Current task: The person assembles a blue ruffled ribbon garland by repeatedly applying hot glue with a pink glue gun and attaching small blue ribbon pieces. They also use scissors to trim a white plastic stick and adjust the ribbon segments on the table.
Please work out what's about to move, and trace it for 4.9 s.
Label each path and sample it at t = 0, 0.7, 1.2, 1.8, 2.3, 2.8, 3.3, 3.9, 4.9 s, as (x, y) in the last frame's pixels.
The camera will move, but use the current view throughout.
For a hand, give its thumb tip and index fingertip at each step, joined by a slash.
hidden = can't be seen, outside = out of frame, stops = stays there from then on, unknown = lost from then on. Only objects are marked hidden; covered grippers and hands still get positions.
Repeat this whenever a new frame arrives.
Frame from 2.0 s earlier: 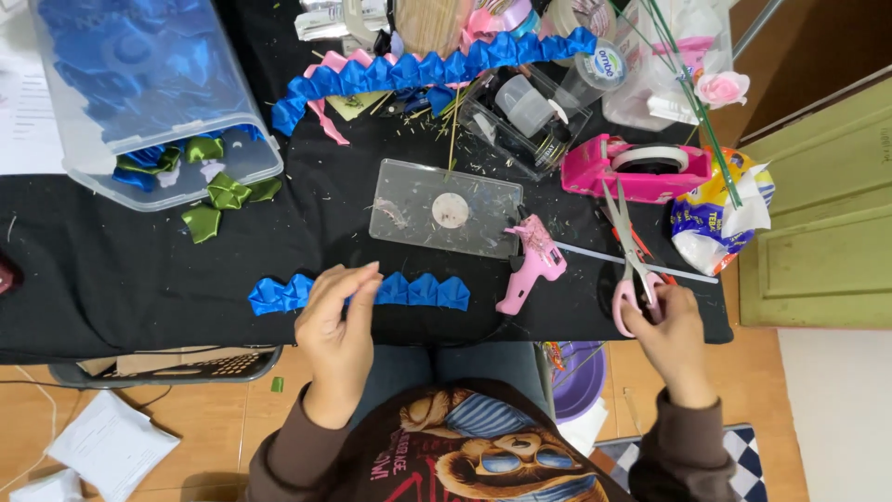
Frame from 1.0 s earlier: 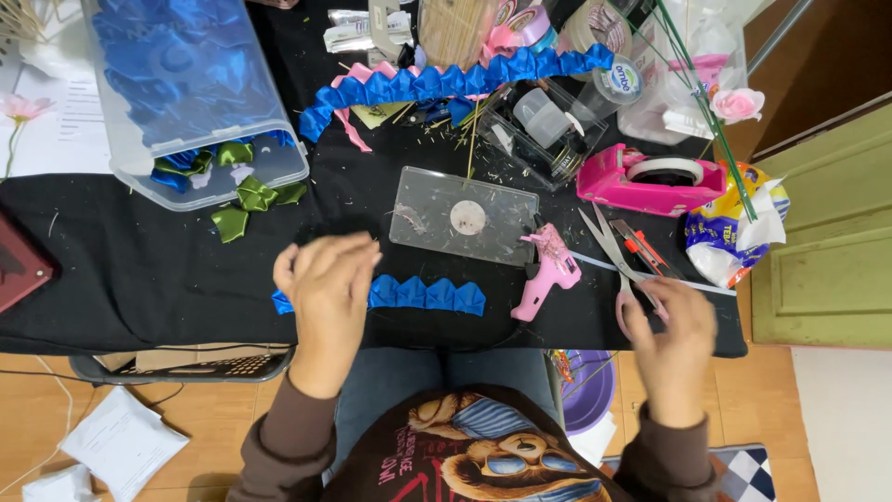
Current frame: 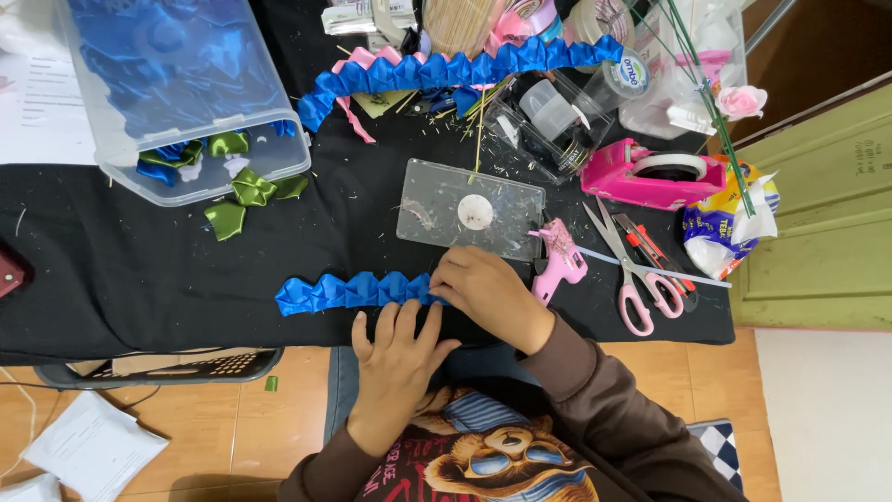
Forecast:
short blue ruffled ribbon strip: (379, 290) (391, 290) (391, 290) (396, 294) (405, 295) (437, 273) (454, 260) (469, 249) (544, 239)
left hand: (455, 337)/(434, 310) (430, 332)/(417, 325) (408, 321)/(402, 306) (334, 313)/(324, 302) (342, 312)/(318, 275) (404, 264)/(390, 230) (437, 252)/(423, 219) (452, 239)/(437, 206) (555, 220)/(539, 181)
right hand: (433, 288)/(436, 288) (531, 307)/(527, 293) (514, 304)/(510, 281) (487, 311)/(489, 298) (487, 316)/(492, 301) (461, 314)/(479, 292) (447, 297)/(466, 293) (447, 319)/(481, 277) (489, 304)/(530, 263)

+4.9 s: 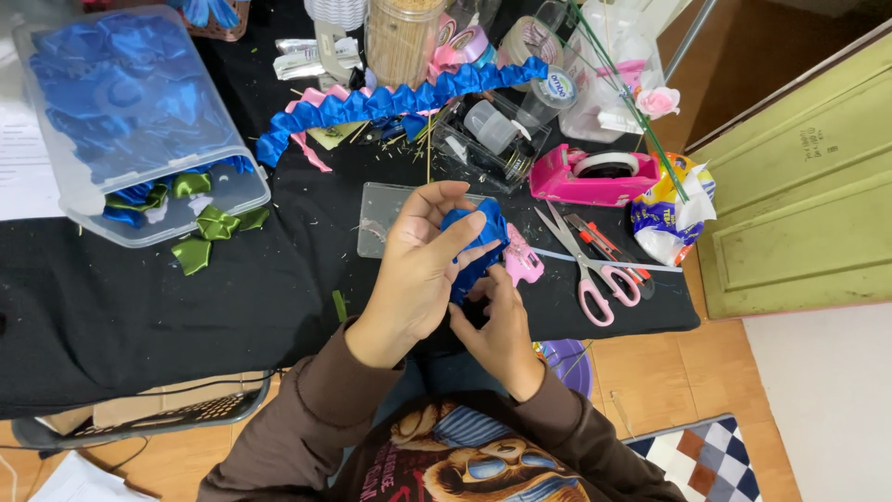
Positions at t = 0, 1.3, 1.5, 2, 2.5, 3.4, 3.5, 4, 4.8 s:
short blue ruffled ribbon strip: (484, 240) (503, 222) (504, 219) (497, 211) (496, 196) (406, 277) (407, 279) (427, 331) (409, 310)
left hand: (479, 217)/(465, 186) (502, 192)/(486, 162) (501, 188)/(486, 159) (490, 175)/(474, 146) (468, 159)/(452, 126) (290, 273)/(268, 248) (369, 275)/(358, 244) (460, 328)/(456, 337) (434, 298)/(436, 301)
right hand: (453, 311)/(485, 267) (464, 303)/(489, 255) (470, 300)/(498, 244) (478, 296)/(503, 240) (506, 275)/(528, 214) (480, 257)/(463, 254) (471, 256)/(453, 259) (477, 321)/(468, 291) (461, 290)/(451, 257)

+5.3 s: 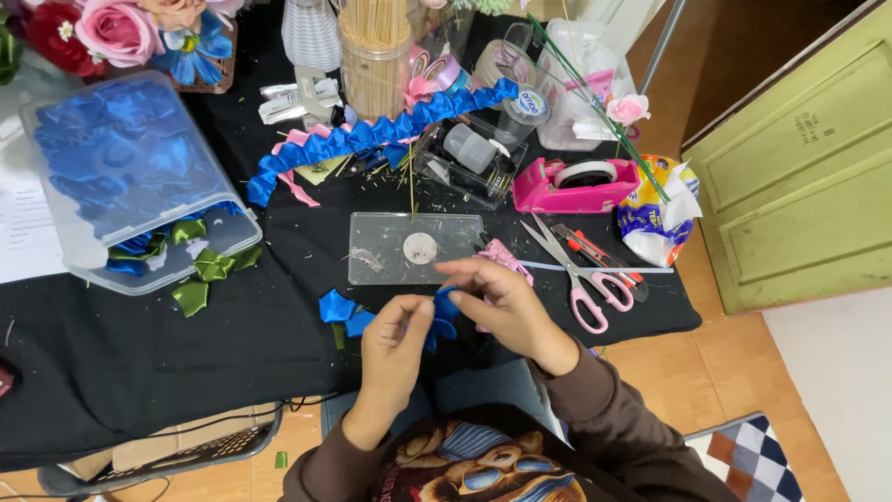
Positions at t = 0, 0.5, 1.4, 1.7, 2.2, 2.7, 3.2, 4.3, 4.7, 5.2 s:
short blue ruffled ribbon strip: (435, 318) (402, 302) (392, 297) (395, 298) (388, 296) (411, 294) (403, 301) (409, 301) (395, 312) (325, 344)
left hand: (427, 305)/(438, 314) (401, 305)/(428, 329) (426, 311)/(431, 294) (428, 314)/(432, 294) (419, 316)/(421, 293) (452, 324)/(454, 296) (471, 349)/(452, 294) (411, 332)/(424, 295) (366, 330)/(342, 278) (227, 345)/(224, 324)
right hand: (453, 293)/(437, 267) (479, 331)/(470, 339) (435, 318)/(441, 289) (453, 283)/(450, 283) (681, 211)/(671, 229) (475, 311)/(473, 272) (470, 301)/(460, 269) (437, 300)/(434, 305) (443, 311)/(444, 306) (360, 337)/(366, 338)

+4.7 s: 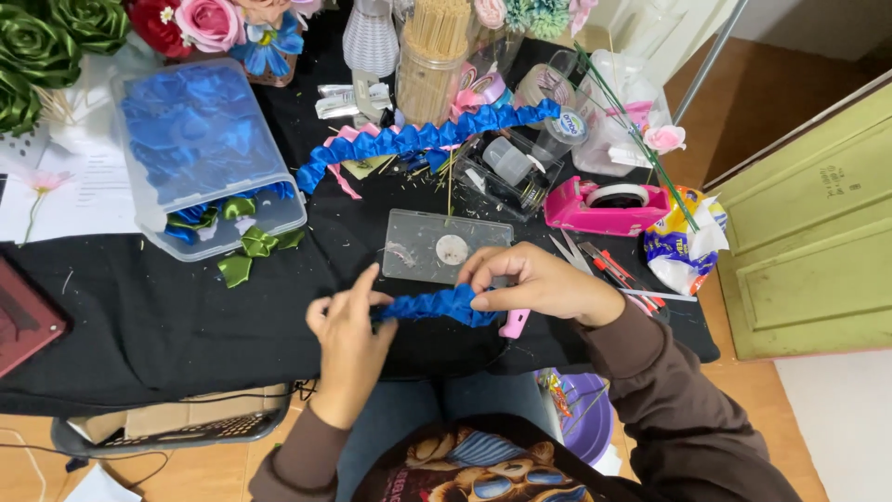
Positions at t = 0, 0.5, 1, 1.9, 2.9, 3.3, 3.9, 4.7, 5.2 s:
short blue ruffled ribbon strip: (424, 305) (354, 329) (378, 317) (370, 310) (371, 312) (367, 312) (367, 313) (336, 319) (333, 321)
left hand: (390, 322)/(376, 269) (261, 320)/(264, 299) (376, 325)/(380, 310) (383, 325)/(376, 321) (387, 324)/(381, 322) (386, 323)/(378, 321) (385, 325)/(379, 319) (387, 340)/(381, 323) (394, 340)/(385, 322)
right hand: (473, 307)/(474, 303) (389, 326)/(393, 328) (396, 299)/(390, 293) (391, 311)/(400, 316) (396, 307)/(399, 309) (383, 320)/(390, 319) (380, 321)/(391, 319) (405, 317)/(380, 303) (419, 305)/(389, 285)

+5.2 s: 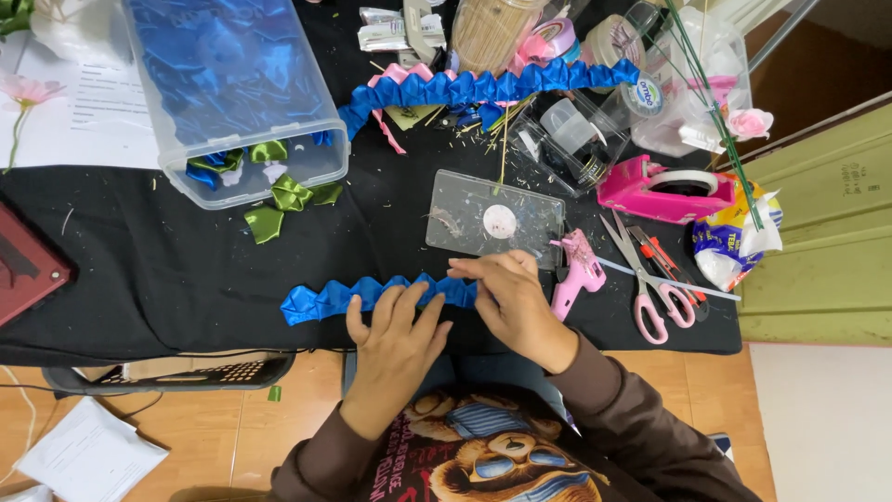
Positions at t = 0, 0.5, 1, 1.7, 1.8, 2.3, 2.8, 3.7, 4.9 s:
short blue ruffled ribbon strip: (383, 293) (378, 291) (364, 293) (416, 266) (418, 265) (424, 279) (479, 308) (446, 310) (502, 274)
left hand: (446, 318)/(438, 298) (374, 317)/(355, 270) (323, 321)/(314, 282) (406, 269)/(403, 264) (406, 268)/(405, 263) (412, 295)/(418, 269) (473, 295)/(485, 286) (447, 261)/(475, 277) (498, 268)/(502, 208)
right hand: (478, 284)/(451, 260) (455, 301)/(437, 287) (442, 292)/(426, 275) (440, 299)/(436, 267) (436, 292)/(435, 257) (450, 284)/(437, 251) (528, 329)/(501, 260) (516, 304)/(502, 256) (497, 343)/(504, 336)

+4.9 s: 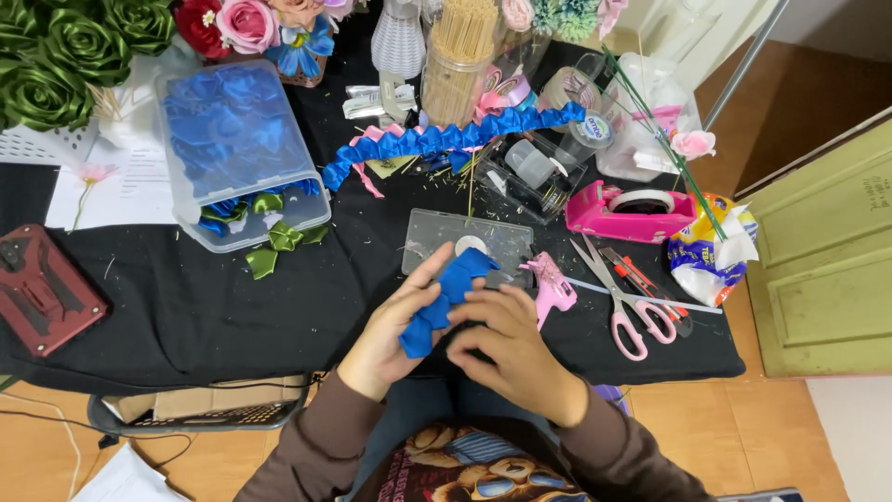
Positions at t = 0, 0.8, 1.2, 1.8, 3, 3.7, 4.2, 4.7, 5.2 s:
short blue ruffled ribbon strip: (449, 293) (427, 364) (431, 351) (417, 314) (383, 329) (390, 322) stops
pink hot glue gun: (551, 286) (551, 286) (551, 286) (551, 286) (551, 286) (551, 286) (551, 286) (549, 287) (569, 290)
left hand: (442, 286)/(449, 236) (409, 359)/(438, 330) (419, 344)/(450, 317) (384, 336)/(412, 331) (331, 345)/(345, 325) (261, 221)/(261, 195) (250, 207)/(256, 186) (359, 303)/(347, 305) (438, 392)/(468, 371)
right hand: (447, 355)/(455, 349) (471, 171)/(459, 155) (528, 211)/(527, 182) (591, 295)/(611, 252) (461, 343)/(459, 327) (514, 315)/(509, 309) (547, 340)/(563, 326) (530, 320)/(567, 301) (564, 324)/(570, 302)

